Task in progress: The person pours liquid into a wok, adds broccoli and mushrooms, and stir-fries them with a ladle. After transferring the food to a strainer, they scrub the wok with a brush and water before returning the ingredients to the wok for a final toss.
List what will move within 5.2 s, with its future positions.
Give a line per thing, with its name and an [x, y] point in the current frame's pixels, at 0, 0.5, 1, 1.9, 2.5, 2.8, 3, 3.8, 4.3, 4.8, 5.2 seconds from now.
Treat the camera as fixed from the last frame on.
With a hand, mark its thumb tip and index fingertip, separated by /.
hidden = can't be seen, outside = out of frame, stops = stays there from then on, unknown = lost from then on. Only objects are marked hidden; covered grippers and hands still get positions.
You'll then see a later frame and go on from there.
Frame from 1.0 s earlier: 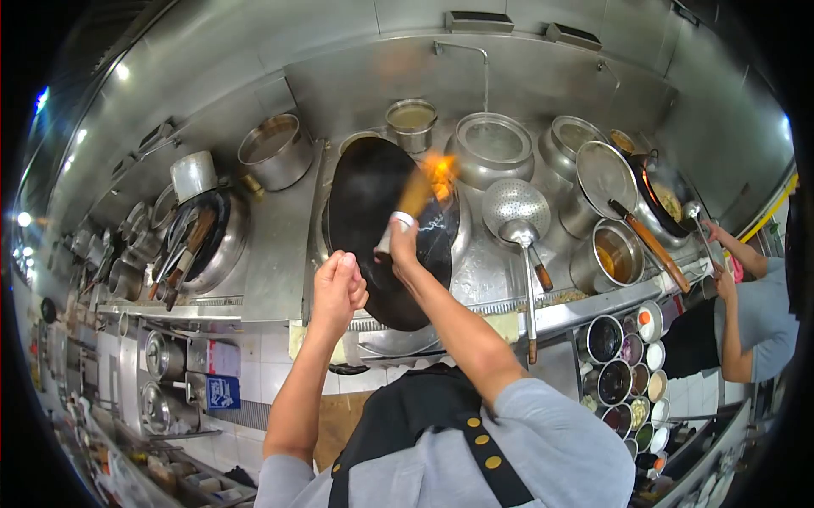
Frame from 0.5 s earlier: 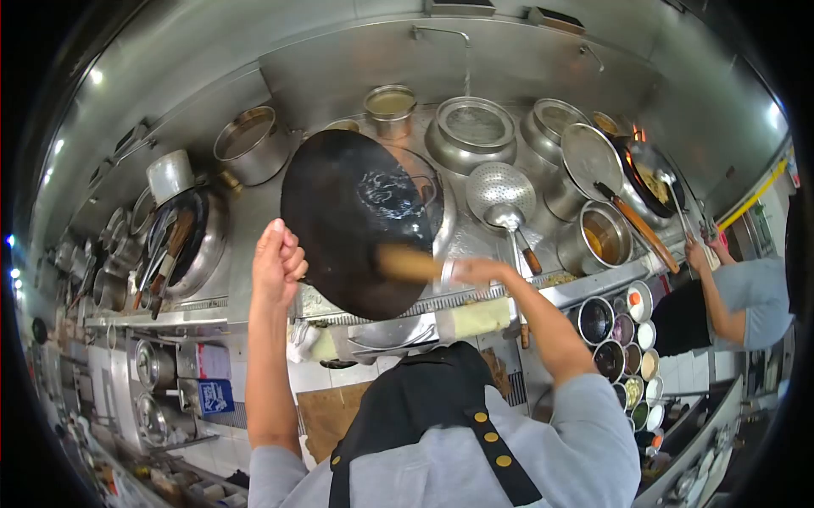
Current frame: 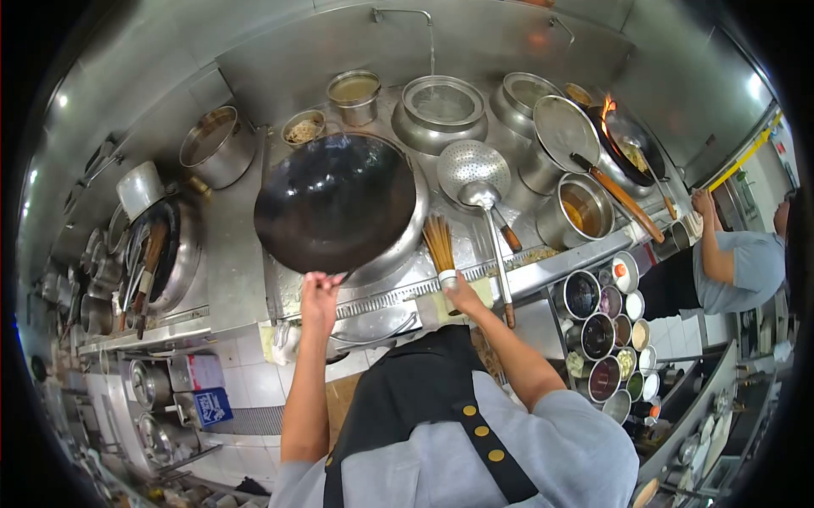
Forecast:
large black wok: [336, 203] [343, 186] stops
long-handled steel ladle: [495, 244] [495, 244] [495, 244] [495, 244] [495, 244] [495, 244] [495, 244] [490, 241] [470, 185] [236, 255] [132, 270]
left hand: [310, 272]/[318, 274] [350, 302]/[346, 288] [390, 387]/[394, 383] [417, 394]/[418, 392] [450, 413]/[450, 410] [456, 411]/[458, 403] [449, 406]/[448, 403] [328, 398]/[331, 402] [350, 426]/[351, 425] [311, 462]/[312, 461] [289, 505]/[290, 503]
right hand: [448, 280]/[457, 267] [485, 375]/[486, 362] [475, 381]/[479, 368] [509, 482]/[512, 476] outside outside [557, 489]/[557, 486] [497, 305]/[505, 300] [465, 277]/[469, 257] [253, 350]/[251, 337] [135, 337]/[136, 321]

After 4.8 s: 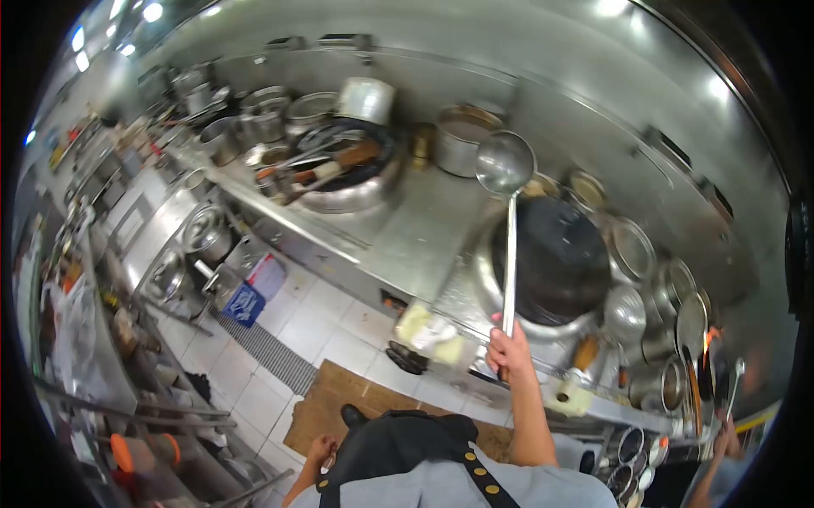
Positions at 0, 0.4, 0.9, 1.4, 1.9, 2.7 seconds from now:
long-handled steel ladle: [511, 248] [370, 155] [273, 104] [266, 102] [264, 100] [422, 154]
left hand: [333, 435]/[334, 435] [257, 446]/[258, 444] [245, 395]/[246, 398] [231, 364]/[234, 372] [232, 346]/[233, 354] [237, 349]/[240, 350]
right hand: [494, 328]/[495, 317] [346, 207]/[356, 197] [272, 117]/[275, 117] [262, 111]/[267, 111] [261, 98]/[263, 100] [399, 161]/[396, 165]

